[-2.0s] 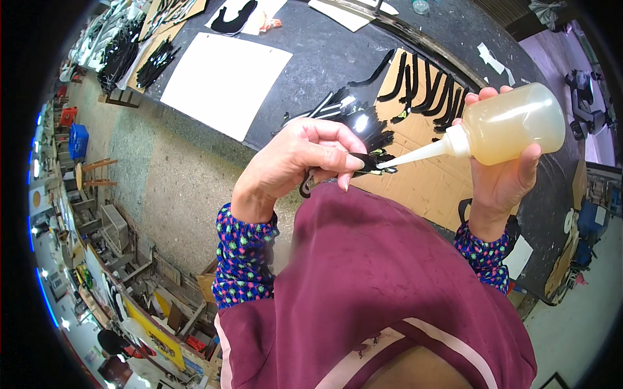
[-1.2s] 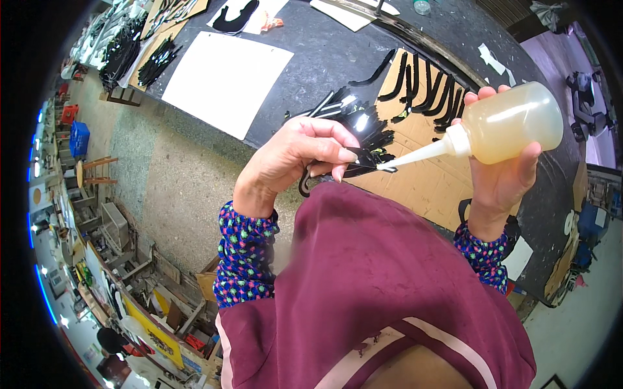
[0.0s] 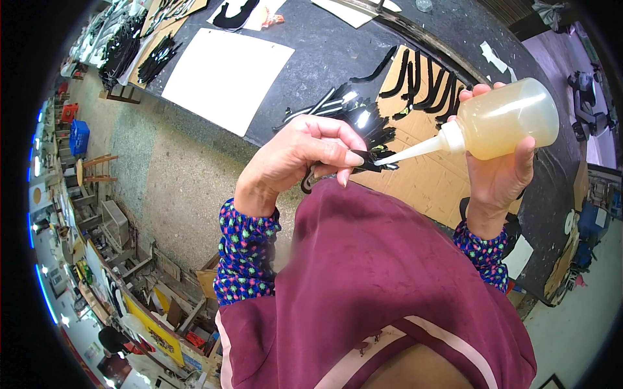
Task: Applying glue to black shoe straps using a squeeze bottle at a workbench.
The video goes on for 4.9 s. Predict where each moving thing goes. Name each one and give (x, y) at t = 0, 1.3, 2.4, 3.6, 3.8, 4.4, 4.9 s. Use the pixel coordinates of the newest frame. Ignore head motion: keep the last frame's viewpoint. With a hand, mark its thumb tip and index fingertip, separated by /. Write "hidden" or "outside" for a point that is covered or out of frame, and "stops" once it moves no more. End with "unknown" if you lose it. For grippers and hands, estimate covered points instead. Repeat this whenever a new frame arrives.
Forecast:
glue squeeze bottle: (501, 121) (499, 151) (532, 218) (518, 241) (521, 243) (534, 266) (540, 256)
bunch of black shoe straps: (356, 159) (329, 119) (440, 172) (475, 204) (477, 206) (499, 215) (508, 170)
black pouch with strap: (510, 230) (510, 230) (510, 230) (499, 238) (499, 237) (523, 245) (523, 245)
left hand: (354, 154)/(359, 151) (326, 106)/(334, 102) (434, 165)/(431, 159) (466, 200)/(465, 197) (467, 203)/(466, 200) (493, 217)/(491, 212) (504, 164)/(502, 159)
right hand: (534, 145)/(497, 83) (521, 165)/(499, 128) (542, 226)/(536, 211) (525, 248)/(522, 238) (526, 250)/(524, 241) (538, 271)/(538, 265) (546, 262)/(544, 253)

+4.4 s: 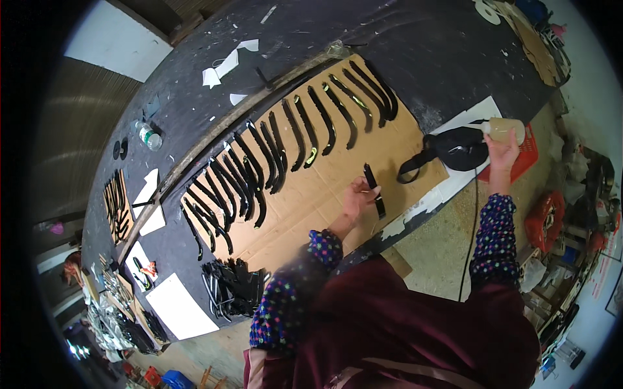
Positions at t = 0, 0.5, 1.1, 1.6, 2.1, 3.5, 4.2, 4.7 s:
glue squeeze bottle: (503, 130) (493, 122) (449, 98) (386, 118) (262, 223) (184, 330) (178, 339) (181, 332)
bunch of black shoe straps: (375, 191) (338, 129) (338, 127) (336, 136) stops
left hand: (380, 188)/(374, 185) (335, 120)/(330, 117) (336, 119)/(329, 114) (306, 192)/(302, 189) (236, 283)/(231, 287) (233, 353)/(237, 346) stops
right hand: (513, 130)/(507, 121) (506, 122)/(495, 110) (468, 94)/(444, 83) (402, 108)/(375, 105) (265, 215)/(252, 207) (189, 371)/(156, 292) (183, 375)/(150, 300) (188, 370)/(155, 294)

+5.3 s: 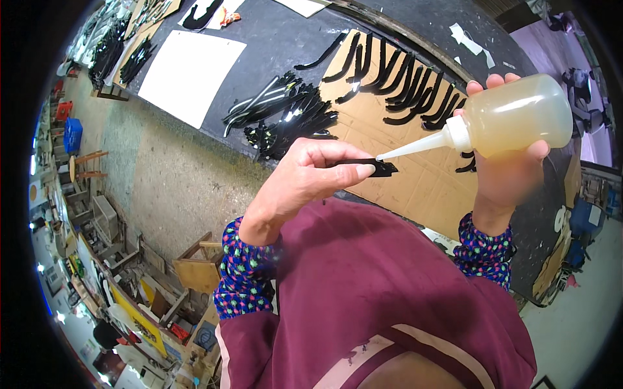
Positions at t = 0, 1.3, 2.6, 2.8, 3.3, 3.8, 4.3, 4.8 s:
glue squeeze bottle: (512, 118) (506, 122) (504, 141) (506, 156) (520, 241) (512, 253) (517, 228) (513, 213)
bunch of black shoe straps: (354, 163) (356, 159) (361, 176) (366, 176) (411, 176) (445, 156) (445, 144) (411, 111)
left hand: (365, 170)/(370, 168) (360, 163)/(367, 162) (362, 181)/(368, 175) (366, 181)/(372, 178) (417, 169)/(422, 160) (458, 141)/(454, 134) (452, 129)/(449, 122) (325, 129)/(322, 122)
right hand: (549, 150)/(504, 74) (542, 152)/(499, 82) (535, 170)/(501, 102) (533, 183)/(505, 121) (527, 249)/(525, 231) (519, 260)/(518, 247) (524, 235)/(522, 222) (524, 218)/(517, 202)

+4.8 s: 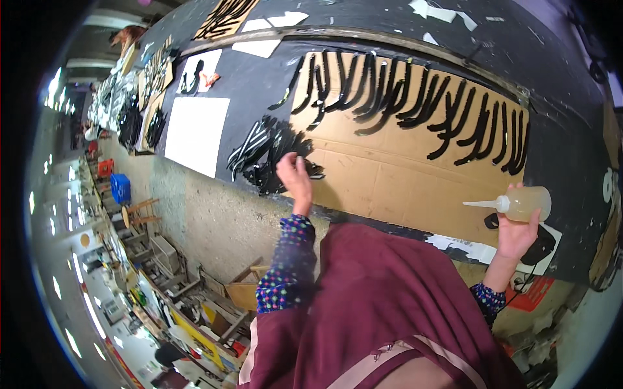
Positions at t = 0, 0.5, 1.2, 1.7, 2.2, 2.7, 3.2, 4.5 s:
glue squeeze bottle: (525, 204) (469, 191) (399, 157) (374, 183) (356, 172) (340, 164) (327, 159) (335, 161)
bunch of black shoe straps: hidden hidden (284, 180) (272, 223) (259, 226) (261, 222) (262, 229) (267, 224)
left hand: (302, 159)/(297, 154) (277, 153)/(270, 154) (283, 181)/(289, 183) (274, 226)/(277, 221) (263, 229)/(264, 223) (264, 225)/(267, 219) (267, 233)/(267, 226) (272, 229)/(271, 223)
right hand: (539, 210)/(530, 188) (487, 193)/(476, 169) (428, 176)/(399, 120) (386, 260)/(371, 95) unknown

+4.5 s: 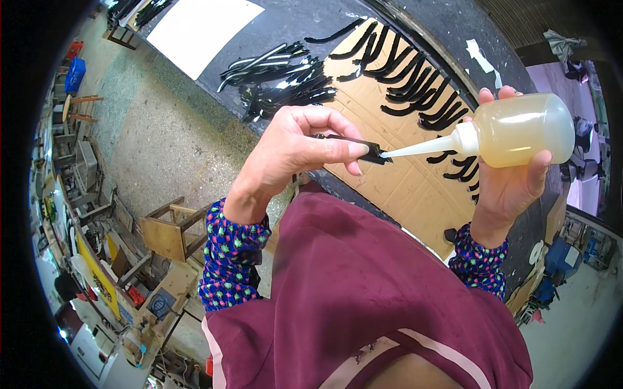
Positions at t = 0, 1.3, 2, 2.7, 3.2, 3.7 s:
glue squeeze bottle: (516, 130) (511, 125) (506, 132) (502, 138) (508, 196) (514, 267)
bunch of black shoe straps: (349, 142) (355, 148) (359, 146) (366, 143) (380, 124) (443, 182)
left hand: (358, 150)/(353, 143) (358, 157)/(355, 149) (363, 154)/(359, 147) (363, 148)/(361, 144) (364, 114)/(359, 126) (436, 176)/(435, 174)

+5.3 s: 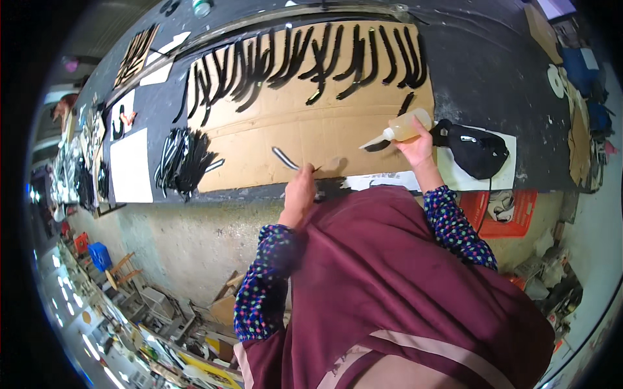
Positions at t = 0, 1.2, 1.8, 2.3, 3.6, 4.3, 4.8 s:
glue squeeze bottle: (408, 125) (363, 107) (335, 84) (312, 99) (304, 102) (312, 100) (318, 100)
bunch of black shoe straps: (293, 165) (286, 170) (260, 216) (259, 220) (254, 226) (256, 219) (255, 215)
left hand: (313, 177)/(313, 172) (287, 169)/(288, 162) (263, 217)/(269, 210) (264, 224)/(266, 216) (262, 229)/(263, 219) (262, 223)/(263, 214) (261, 218)/(263, 210)
right hand: (417, 119)/(407, 116) (383, 97)/(357, 81) (367, 95)/(321, 34) (339, 114)/(292, 46) (328, 117)/(284, 45) unknown

